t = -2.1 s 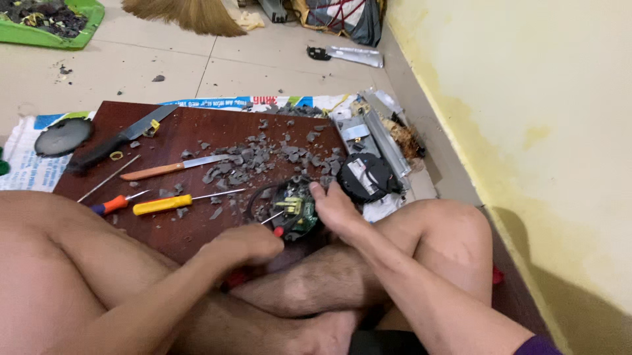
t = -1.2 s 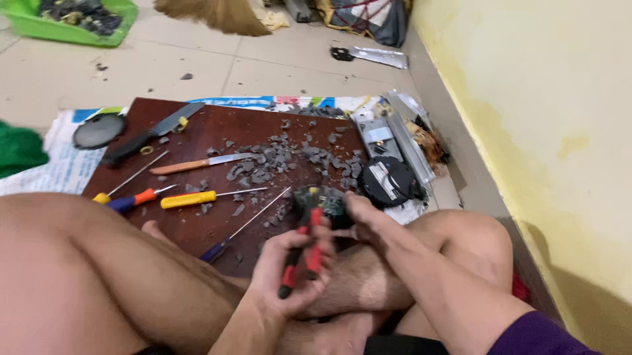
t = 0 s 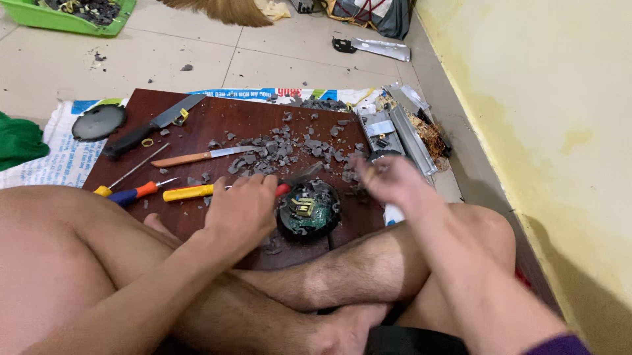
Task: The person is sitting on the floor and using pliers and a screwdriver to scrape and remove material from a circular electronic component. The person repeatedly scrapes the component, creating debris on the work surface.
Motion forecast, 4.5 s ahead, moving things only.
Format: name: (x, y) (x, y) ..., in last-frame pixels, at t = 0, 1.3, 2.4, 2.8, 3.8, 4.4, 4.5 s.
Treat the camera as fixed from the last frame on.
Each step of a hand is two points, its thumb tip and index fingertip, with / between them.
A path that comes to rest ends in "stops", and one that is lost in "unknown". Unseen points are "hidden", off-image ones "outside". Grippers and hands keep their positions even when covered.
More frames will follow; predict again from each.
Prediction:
round black housing with green circuit board: (308, 209) (320, 209) stops
red and black pliers: (283, 187) (234, 200) (228, 191) (217, 173) (272, 200) (293, 223) (300, 226)
left hand: (260, 207)/(268, 190) (218, 218)/(218, 221) (221, 202)/(201, 196) (189, 179)/(182, 181) (275, 212)/(271, 192) (292, 224)/(277, 229) (295, 234)/(276, 230)
right hand: (376, 162)/(360, 160) (341, 191)/(354, 181) (347, 186)/(358, 181) (346, 186)/(357, 180) (345, 185)/(355, 180) (343, 175)/(343, 175) (335, 174)/(335, 181)

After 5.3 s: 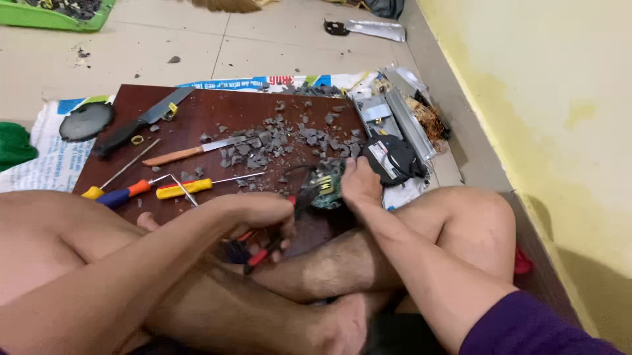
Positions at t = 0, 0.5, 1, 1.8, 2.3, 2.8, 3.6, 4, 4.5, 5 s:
round black housing with green circuit board: (326, 187) (321, 193) (321, 193) (320, 195) (321, 195) (310, 199) (321, 189) (322, 188) (322, 188) (305, 194)
red and black pliers: (288, 212) (298, 192) (282, 198) (246, 224) (272, 229) (291, 242) (286, 231) (294, 205) (279, 175) (231, 195)
left hand: (288, 237)/(290, 242) (283, 202)/(285, 186) (272, 200)/(267, 193) (286, 222)/(279, 216) (290, 246)/(282, 247) (316, 241)/(316, 249) (301, 218)/(308, 228) (283, 209)/(284, 203) (255, 189)/(265, 180) (235, 206)/(232, 203)
right hand: (350, 158)/(353, 166) (366, 157)/(335, 180) (370, 148)/(363, 157) (341, 172)/(353, 187) (342, 166)/(355, 175) (332, 168)/(340, 172) (345, 162)/(357, 173) (365, 152)/(347, 168) (361, 162)/(348, 174) (316, 199)/(306, 192)

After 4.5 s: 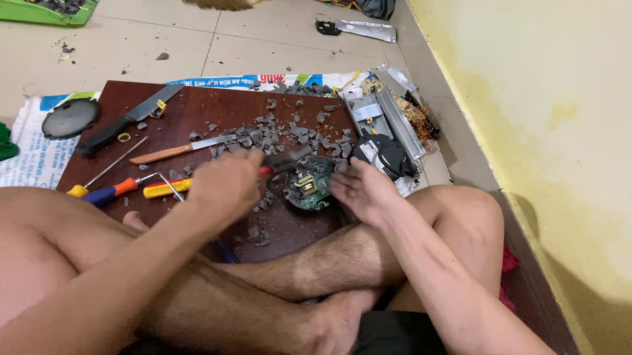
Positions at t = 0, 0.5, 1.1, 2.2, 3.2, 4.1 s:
round black housing with green circuit board: (311, 183) (294, 189) (310, 184) (315, 192) (310, 199) (307, 209)
red and black pliers: (266, 169) (220, 190) (216, 184) (212, 171) stops
long screwdriver with dark blue handle: (215, 240) (215, 240) (215, 240) (183, 227) (158, 248) (163, 227)
left hand: (243, 184)/(253, 175) (223, 203)/(220, 200) (223, 192)/(209, 196) (210, 200)/(203, 211) (239, 215)/(242, 230) (226, 215)/(242, 219)
right hand: (351, 156)/(338, 168) (306, 194)/(296, 187) (318, 146)/(324, 146) (333, 187)/(344, 164) (322, 179)/(323, 163) (293, 167)/(308, 184)

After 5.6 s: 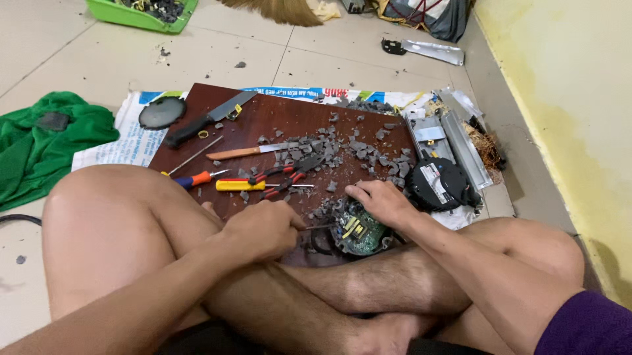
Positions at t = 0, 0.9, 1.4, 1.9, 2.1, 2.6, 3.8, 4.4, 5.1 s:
round black housing with green circuit board: (359, 229) (366, 223) (373, 218) (373, 220) (374, 220) (374, 217) (380, 213) (374, 224) (364, 227)
long screwdriver with dark blue handle: (304, 229) (323, 229) (333, 229) (324, 229) (321, 229) hidden (335, 224) (335, 218) (298, 209)
left hand: (290, 228)/(306, 236) (332, 205)/(331, 206) (323, 234)/(319, 235) (325, 206)/(329, 215) (316, 236)/(322, 238) (344, 204)/(340, 205) (339, 214)/(342, 229) (321, 227)/(316, 229) (289, 228)/(279, 219)
right hand: (345, 188)/(350, 201) (355, 183)/(372, 204) (365, 178)/(376, 201) (365, 180)/(379, 200) (368, 176)/(373, 198) (370, 177)/(375, 188) (382, 177)/(387, 185) (369, 187)/(376, 207) (351, 186)/(365, 204)

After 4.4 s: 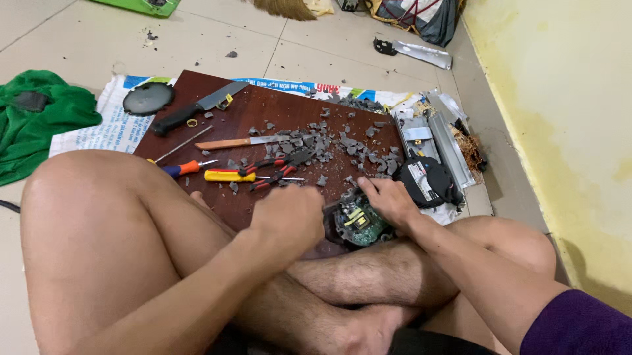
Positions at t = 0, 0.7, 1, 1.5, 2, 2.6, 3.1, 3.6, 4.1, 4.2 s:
long screwdriver with dark blue handle: (326, 208) (289, 199) (304, 198) (320, 184) (321, 173) (319, 224) (317, 218) (319, 225) hidden hidden
left hand: (312, 216)/(307, 219) (279, 218)/(269, 209) (300, 198)/(294, 206) (305, 181)/(302, 179) (315, 169)/(307, 170) (306, 237)/(317, 238) (300, 232)/(313, 234) (311, 228)/(317, 230) (331, 200)/(319, 196) (338, 194)/(323, 199)
right hand: (358, 180)/(364, 201) (341, 179)/(354, 198) (346, 182)/(351, 199) (344, 185)/(353, 201) (343, 182)/(349, 196) (347, 179)/(359, 199) (355, 176)/(363, 178) (340, 204)/(355, 194) (349, 197)/(355, 190) (347, 201)/(355, 191)

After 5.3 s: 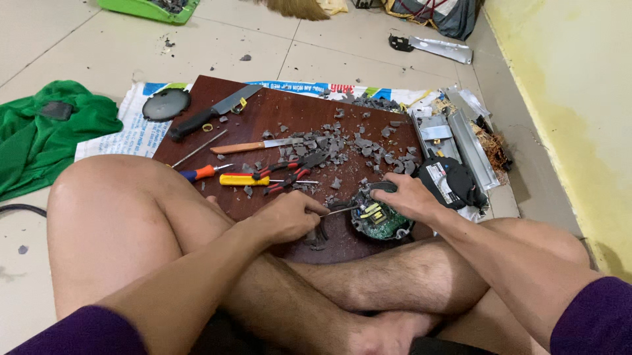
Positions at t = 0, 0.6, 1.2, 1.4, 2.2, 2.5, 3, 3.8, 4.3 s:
round black housing with green circuit board: (381, 213) (377, 214) (380, 213) (379, 216) (374, 216) (375, 217) (376, 219) (360, 215) (362, 216)
red and black pliers: (294, 171) (294, 171) (294, 171) (294, 171) (294, 171) (294, 171) (311, 164) (331, 195) (341, 201)
long screwdriver with dark blue handle: (323, 215) (349, 208) (335, 221) (334, 213) (333, 210) (320, 201) (318, 219) (318, 219) hidden
left hand: (317, 219)/(330, 216) (334, 222)/(331, 221) (320, 239)/(329, 234) (319, 228)/(336, 222) (326, 225)/(336, 217) (314, 216)/(321, 214) (296, 172)/(291, 160) (307, 189)/(311, 183) (311, 205)/(307, 192)
right hand: (378, 187)/(381, 187) (376, 189)/(381, 186) (374, 191)/(381, 186) (372, 195)/(385, 176) (369, 194)/(371, 192) (367, 197)/(372, 201) (389, 199)/(394, 179) (374, 208)/(382, 190) (372, 210)/(380, 190)

